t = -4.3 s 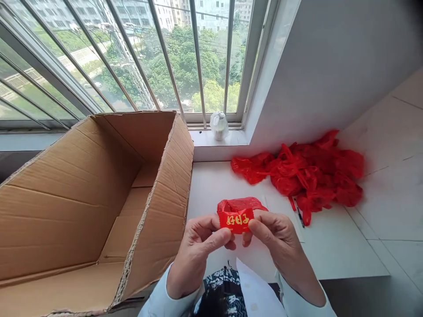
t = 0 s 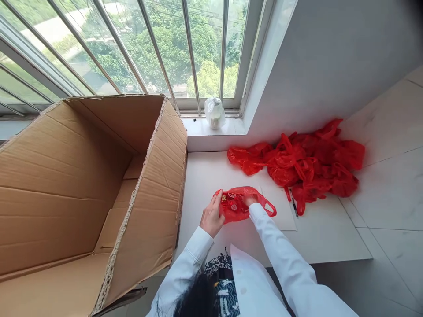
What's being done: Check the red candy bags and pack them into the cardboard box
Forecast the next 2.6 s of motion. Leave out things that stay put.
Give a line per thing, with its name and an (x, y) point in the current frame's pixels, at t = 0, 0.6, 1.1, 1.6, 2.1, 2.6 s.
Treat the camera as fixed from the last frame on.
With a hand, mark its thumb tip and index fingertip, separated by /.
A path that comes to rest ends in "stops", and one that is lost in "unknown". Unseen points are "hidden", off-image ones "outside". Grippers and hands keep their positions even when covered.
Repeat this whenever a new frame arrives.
dark red snack packet with gold picture: hidden hidden hidden hidden (264, 201) (271, 211)

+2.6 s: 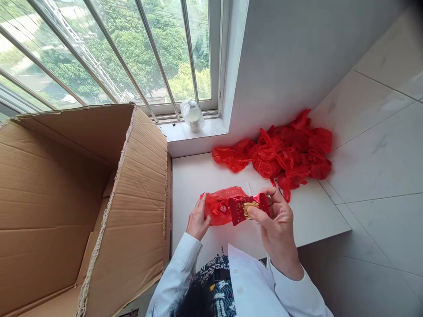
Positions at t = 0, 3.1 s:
left hand: (205, 215)/(207, 193) (204, 229)/(210, 203)
right hand: (250, 208)/(259, 197) (233, 207)/(225, 206)

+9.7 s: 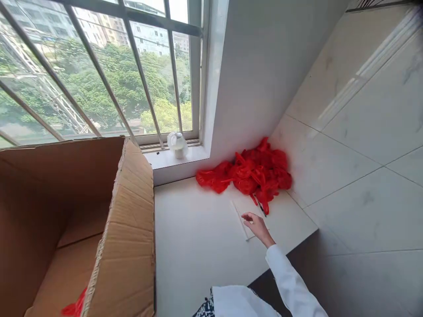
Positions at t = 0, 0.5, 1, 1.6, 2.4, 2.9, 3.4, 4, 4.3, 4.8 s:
red plastic candy bag: hidden (266, 187) (266, 196) (214, 241) (213, 246) (213, 248) (213, 247) (214, 248) (214, 237) (214, 247)
right hand: (245, 220)/(241, 217) (264, 193)/(267, 189) (270, 192)/(271, 197) (221, 242)/(222, 232) (225, 239)/(220, 237) (227, 238)/(221, 232) (223, 239)/(223, 241) (219, 241)/(221, 241) (229, 220)/(230, 220) (236, 224)/(237, 229)

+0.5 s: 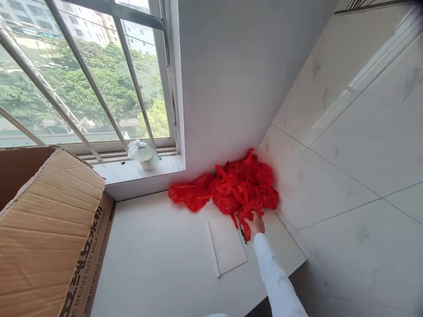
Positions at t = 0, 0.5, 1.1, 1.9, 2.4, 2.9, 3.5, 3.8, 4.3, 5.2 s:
red plastic candy bag: (250, 211) (246, 226) (170, 292) (168, 301) (164, 307) (164, 307) (162, 311) (163, 296) outside (159, 299)
right hand: (247, 219)/(252, 213) (251, 222)/(253, 226) (180, 294)/(186, 275) (185, 290)/(181, 285) (187, 290)/(182, 279) (179, 293)/(179, 297) (173, 298)/(176, 297) (190, 266)/(194, 263) (195, 276)/(199, 279) (189, 302)/(181, 263)

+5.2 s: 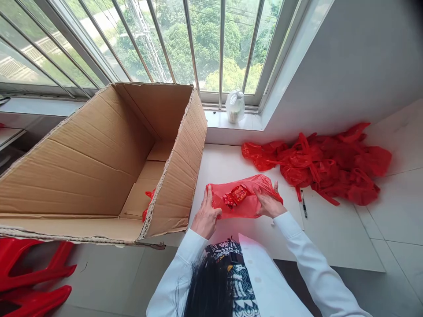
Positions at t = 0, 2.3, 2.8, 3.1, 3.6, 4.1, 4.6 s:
red plastic candy bag: (239, 197) (238, 202) (238, 203) (240, 204) (239, 202) (238, 201) (247, 206)
red snack packet with white lettering: (238, 194) hidden (235, 194) (237, 198) (245, 198) (250, 196) (248, 193)
left hand: (214, 215)/(219, 221) (214, 215)/(217, 196) (213, 213)/(216, 194) (217, 210)/(218, 191) (217, 208)/(220, 189) (218, 208)/(219, 188) (224, 200)/(222, 193)
right hand: (254, 211)/(251, 187) (231, 199)/(227, 195) (235, 189)/(235, 193) (240, 193)/(236, 192) (246, 199)/(247, 198) (251, 198)/(251, 199) (253, 196)/(249, 184)

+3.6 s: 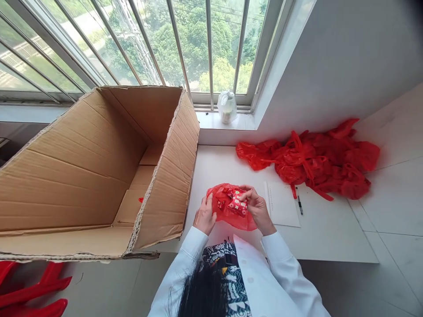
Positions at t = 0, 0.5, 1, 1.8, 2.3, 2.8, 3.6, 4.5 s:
red plastic candy bag: (231, 208) (231, 207) (240, 211) stops
red snack packet with white lettering: (239, 203) (242, 201) (241, 198) (231, 193) (236, 201) (237, 198) (236, 199) (242, 205)
left hand: (212, 213)/(214, 193) (213, 213)/(213, 192) (218, 205)/(216, 197) (233, 196)/(231, 190) (233, 195)/(233, 196) (239, 199)/(236, 194) (236, 197)/(233, 201) (238, 197)/(234, 206)
right hand: (240, 203)/(241, 201) (244, 202)/(244, 203) (246, 199)/(242, 187) (238, 195)/(238, 183) (242, 193)/(240, 194) (245, 193)/(244, 193) (239, 198)/(239, 190) (246, 199)/(246, 183)

